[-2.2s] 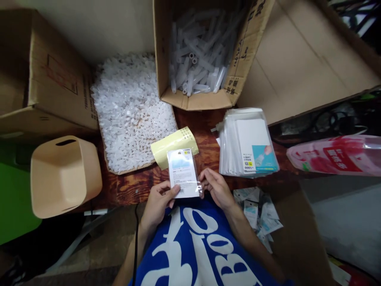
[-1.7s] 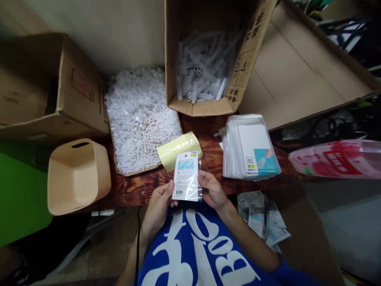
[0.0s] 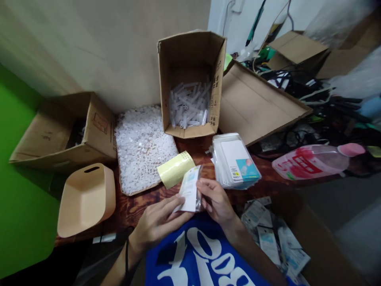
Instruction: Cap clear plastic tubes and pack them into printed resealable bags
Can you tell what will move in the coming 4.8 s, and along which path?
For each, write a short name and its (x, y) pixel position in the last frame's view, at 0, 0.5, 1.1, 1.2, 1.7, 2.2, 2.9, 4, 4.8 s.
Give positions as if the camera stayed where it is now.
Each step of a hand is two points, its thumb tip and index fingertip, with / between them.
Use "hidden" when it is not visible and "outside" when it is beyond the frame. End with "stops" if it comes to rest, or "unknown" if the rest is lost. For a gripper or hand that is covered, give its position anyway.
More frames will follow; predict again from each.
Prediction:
clear plastic tube: hidden hidden hidden (186, 113) (168, 158) (168, 167) (183, 158) (175, 164) (177, 171)
small white cap: hidden hidden hidden hidden hidden hidden (142, 155) (165, 164) hidden
left hand: (176, 214)/(191, 212) (153, 166)/(157, 163) (149, 166)/(152, 167) (149, 165)/(152, 166) (150, 160)/(151, 159) (158, 165)/(158, 158) (141, 154)/(141, 154) (162, 158)/(168, 165) (173, 169)/(173, 171)

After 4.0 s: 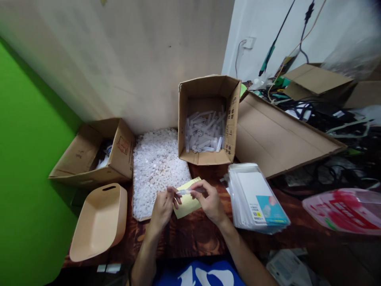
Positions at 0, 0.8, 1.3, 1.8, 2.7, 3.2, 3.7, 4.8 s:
printed resealable bag: (261, 198) (261, 198) (259, 198) (214, 196) (176, 235) (187, 231) stops
clear plastic tube: (187, 191) (188, 199) hidden hidden (171, 225) (183, 229) stops
clear plastic tube: hidden hidden hidden hidden hidden hidden (186, 157) (177, 191)
left hand: (176, 188)/(181, 194) (186, 201)/(186, 202) (250, 193)/(240, 196) (206, 194)/(201, 185) (166, 214)/(170, 213) (161, 198)/(165, 197) (167, 187)/(169, 187) (169, 194)/(169, 192)
right hand: (191, 190)/(192, 191) (194, 195)/(196, 199) unknown

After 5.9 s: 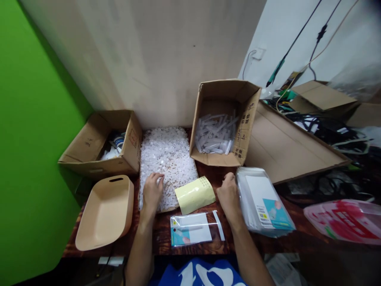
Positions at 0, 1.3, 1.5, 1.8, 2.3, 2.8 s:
clear plastic tube: hidden (213, 190) (212, 191) (209, 194) (208, 199) (224, 201)
small white cap: (159, 180) (200, 192) (202, 192) (197, 196) (196, 201) hidden
left hand: (163, 177)/(165, 177) (201, 195)/(200, 187) (202, 195)/(201, 190) (198, 195)/(198, 199) (203, 200)/(200, 206) (204, 201)/(203, 189)
right hand: (228, 186)/(222, 180) (212, 190)/(213, 188) (210, 192)/(213, 191) (209, 194)/(210, 192) (211, 198)/(212, 198) (219, 198)/(220, 198)

